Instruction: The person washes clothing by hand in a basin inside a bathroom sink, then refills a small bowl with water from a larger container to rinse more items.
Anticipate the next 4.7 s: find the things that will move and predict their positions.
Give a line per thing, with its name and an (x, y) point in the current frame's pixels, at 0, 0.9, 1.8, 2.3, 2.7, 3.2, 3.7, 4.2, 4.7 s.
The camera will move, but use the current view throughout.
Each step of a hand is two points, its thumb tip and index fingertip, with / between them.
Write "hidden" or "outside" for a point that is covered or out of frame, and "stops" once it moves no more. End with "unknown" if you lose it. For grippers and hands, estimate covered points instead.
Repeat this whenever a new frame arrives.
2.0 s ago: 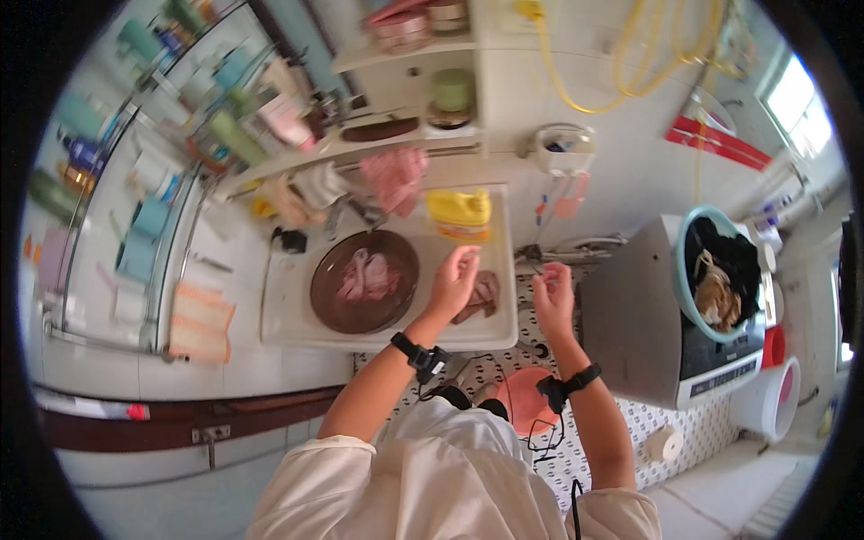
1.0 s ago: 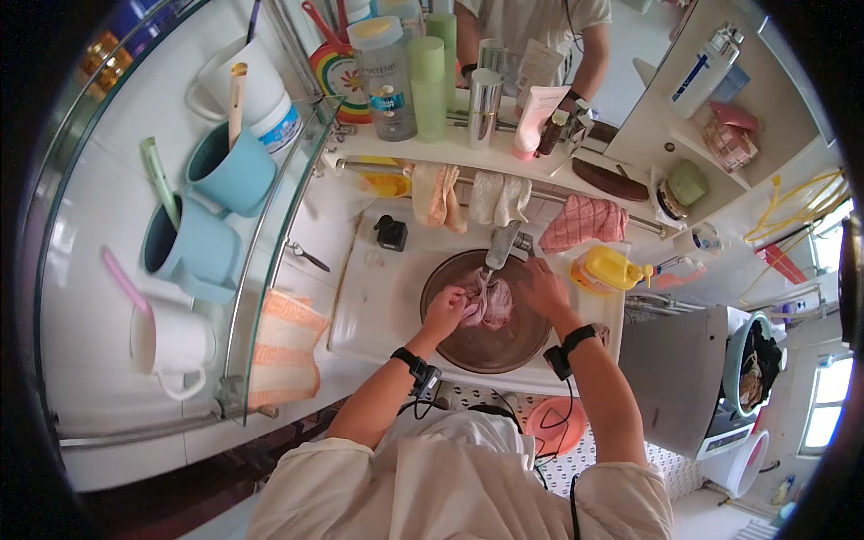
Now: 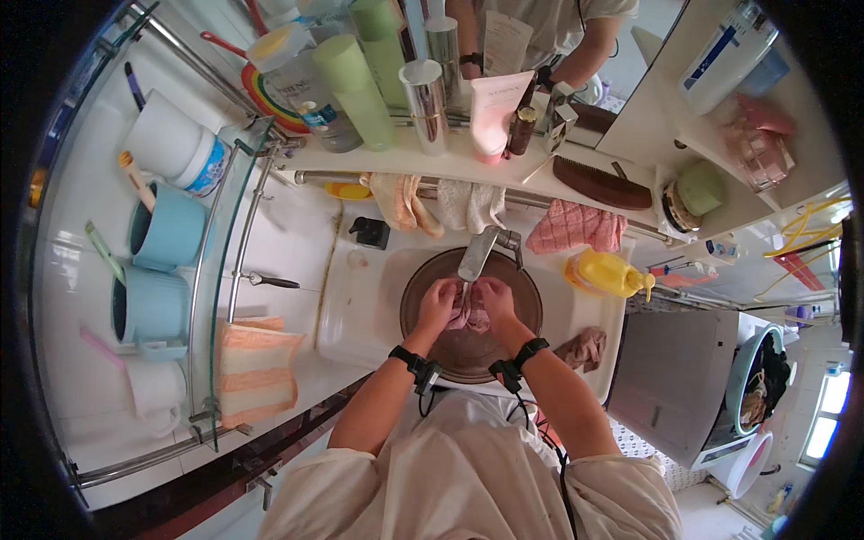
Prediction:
pink garment: (468, 306) (465, 313) (462, 309) (463, 318) (464, 323) (460, 325) (463, 322) (465, 314) (463, 306)
left hand: (456, 283)/(456, 282) (440, 302)/(438, 287) (437, 297)/(430, 289) (439, 307)/(427, 297) (452, 333)/(451, 283) (450, 326)/(444, 292) (448, 321)/(439, 301) (435, 316)/(433, 306) (450, 339)/(448, 288)
right hand: (477, 281)/(474, 282) (512, 296)/(511, 295) (487, 312)/(507, 288) (496, 324)/(496, 312) (480, 324)/(488, 276) (464, 326)/(480, 297) (478, 323)/(493, 291) (489, 314)/(492, 299) (478, 331)/(486, 294)

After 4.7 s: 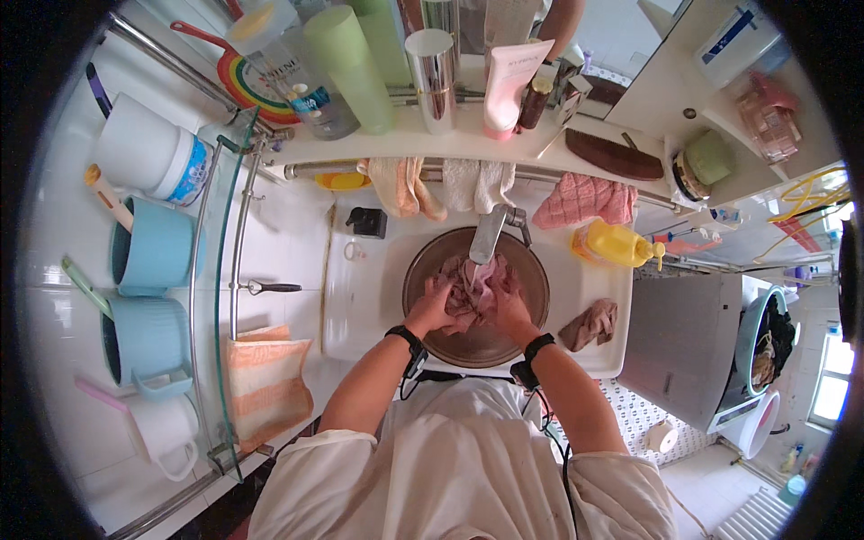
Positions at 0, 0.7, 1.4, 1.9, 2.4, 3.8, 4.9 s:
left hand: (460, 327)/(454, 275) (453, 337)/(454, 310) (443, 294)/(433, 266) (454, 333)/(465, 282) (452, 328)/(461, 283) (452, 321)/(465, 277) (414, 280)/(407, 274)
right hand: (488, 316)/(493, 278) (519, 276)/(516, 264) (518, 295)/(520, 287) (491, 335)/(483, 284) (482, 328)/(477, 281) (482, 320)/(481, 278) (536, 293)/(548, 273)

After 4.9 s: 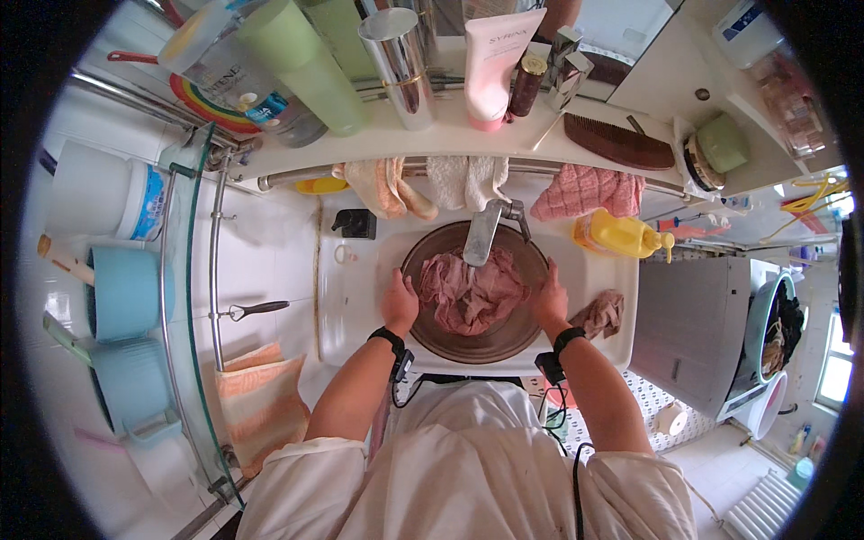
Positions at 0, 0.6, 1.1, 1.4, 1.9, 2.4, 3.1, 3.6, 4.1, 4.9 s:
left hand: (408, 276)/(400, 269) (406, 273)/(399, 266) (410, 274)/(401, 266) (405, 282)/(394, 270) (398, 286)/(387, 275) (398, 282)/(383, 273) (402, 292)/(385, 273) (398, 290)/(386, 275) (399, 293)/(390, 262) (398, 291)/(389, 262)
right hand: (538, 282)/(550, 260) (540, 277)/(550, 266) (539, 281)/(548, 272) (535, 289)/(543, 279) (531, 282)/(539, 276) (531, 281)/(540, 275) (531, 284)/(542, 264) stops

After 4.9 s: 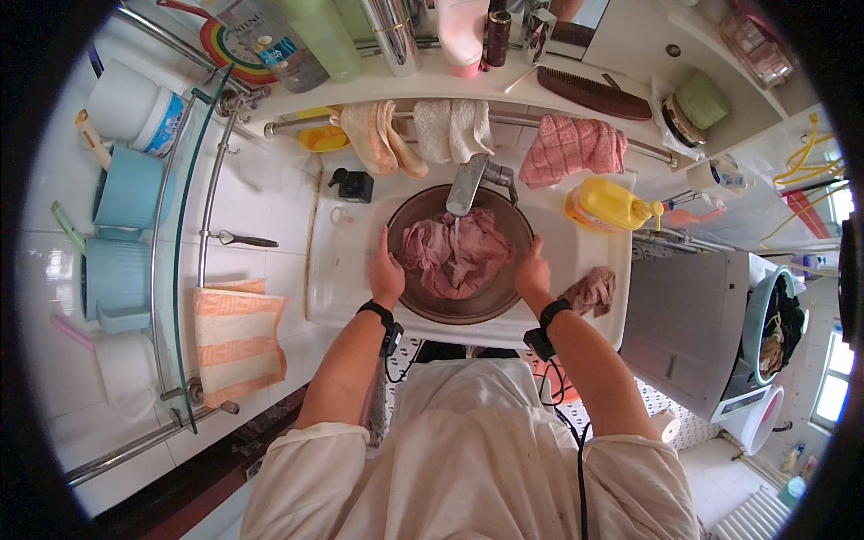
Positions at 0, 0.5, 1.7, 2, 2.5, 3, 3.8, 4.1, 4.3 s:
left hand: (390, 254)/(383, 224) (390, 255)/(383, 223) (394, 257)/(385, 223) (398, 257)/(388, 224) (440, 292)/(450, 250) (431, 252)/(432, 241) (445, 290)/(446, 235) (440, 284)/(441, 234) (442, 267)/(440, 246)
right hand: (521, 258)/(539, 239) (522, 258)/(538, 239) (529, 254)/(539, 241) (524, 257)/(538, 237) (470, 291)/(465, 257) (479, 253)/(482, 242) (471, 285)/(469, 231) (470, 284)/(464, 239) (479, 268)/(478, 246)

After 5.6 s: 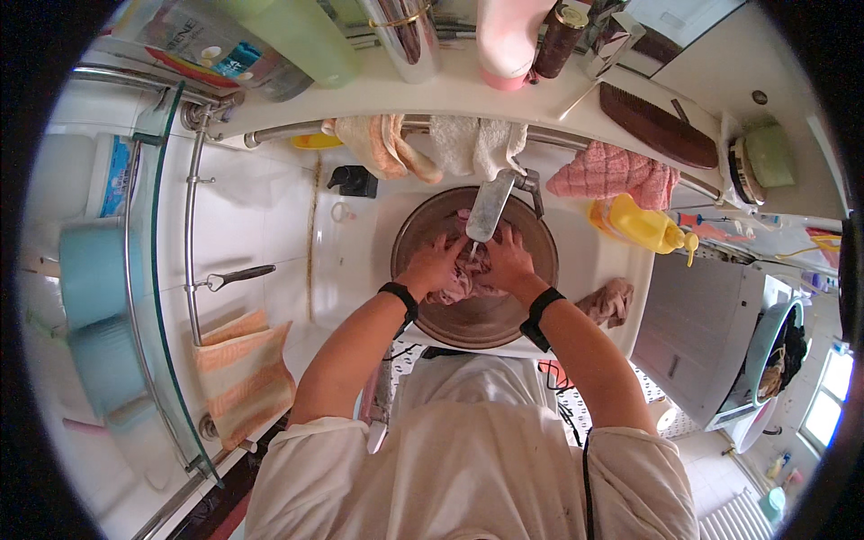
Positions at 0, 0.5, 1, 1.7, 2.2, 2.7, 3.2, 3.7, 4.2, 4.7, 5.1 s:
left hand: (457, 283)/(455, 243) (469, 262)/(463, 240) (460, 257)/(455, 230) (459, 279)/(457, 245) (460, 265)/(457, 246) (465, 248)/(452, 237) (437, 261)/(426, 238) (460, 282)/(450, 231) (439, 262)/(435, 245) (459, 266)/(456, 239) (460, 280)/(461, 237)
right hand: (479, 279)/(482, 232) (468, 261)/(473, 235) (489, 252)/(495, 230) (474, 277)/(481, 238) (474, 269)/(477, 244) (488, 262)/(500, 245) (507, 263)/(520, 247) (490, 282)/(498, 239) (512, 266)/(512, 245) (500, 269)/(511, 242) (487, 278)/(494, 236)

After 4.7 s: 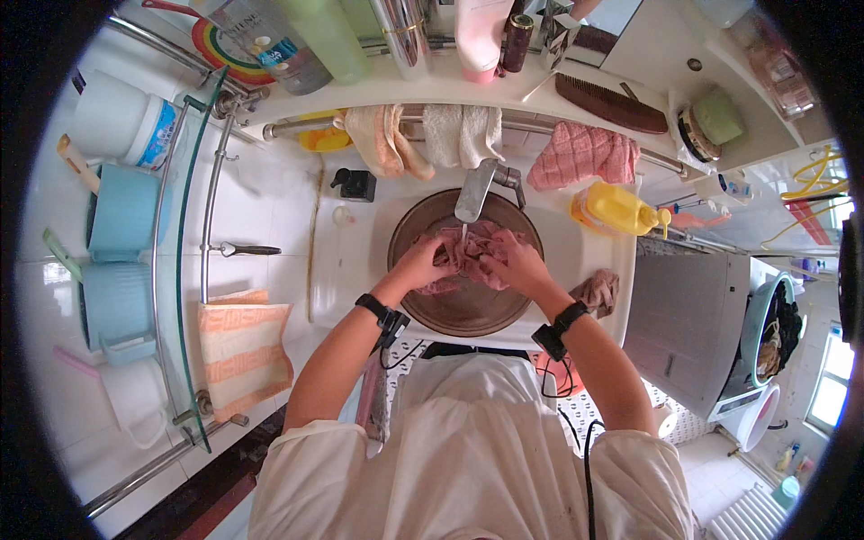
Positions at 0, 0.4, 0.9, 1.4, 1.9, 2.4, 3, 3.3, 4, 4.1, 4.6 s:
left hand: (451, 265)/(448, 241) (452, 283)/(453, 243) (434, 256)/(429, 236) (432, 264)/(435, 248) (439, 288)/(454, 239) (448, 267)/(445, 257) (453, 266)/(444, 228) (456, 270)/(454, 232) (460, 261)/(454, 237) (454, 259)/(445, 232) (453, 258)/(439, 229)
right hand: (489, 263)/(498, 239) (478, 280)/(484, 239) (499, 255)/(497, 236) (497, 252)/(502, 248) (479, 286)/(471, 237) (473, 264)/(479, 238) (471, 265)/(486, 236) (466, 268)/(473, 234) (470, 262)/(479, 242) (466, 257)/(476, 237) (477, 258)/(493, 233)

